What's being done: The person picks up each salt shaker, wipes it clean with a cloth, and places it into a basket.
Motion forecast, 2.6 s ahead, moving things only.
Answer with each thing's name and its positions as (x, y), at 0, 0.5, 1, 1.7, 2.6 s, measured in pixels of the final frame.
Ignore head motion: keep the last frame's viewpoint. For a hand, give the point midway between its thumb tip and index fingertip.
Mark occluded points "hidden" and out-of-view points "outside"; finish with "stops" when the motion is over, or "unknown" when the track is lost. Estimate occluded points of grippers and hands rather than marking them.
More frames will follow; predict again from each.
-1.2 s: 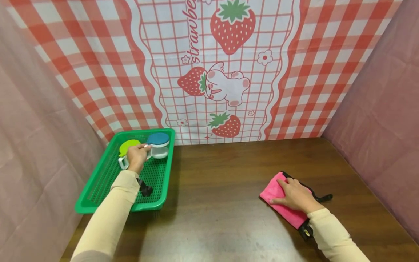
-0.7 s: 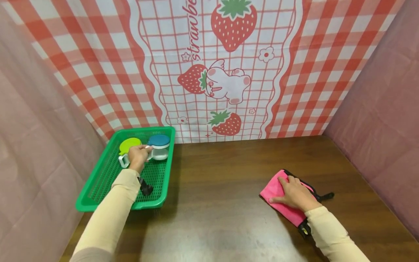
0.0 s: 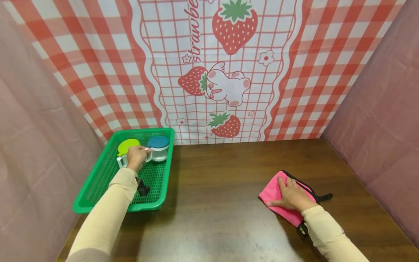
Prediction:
left hand: (155, 150) (153, 155) (152, 157) (151, 157) (148, 148)

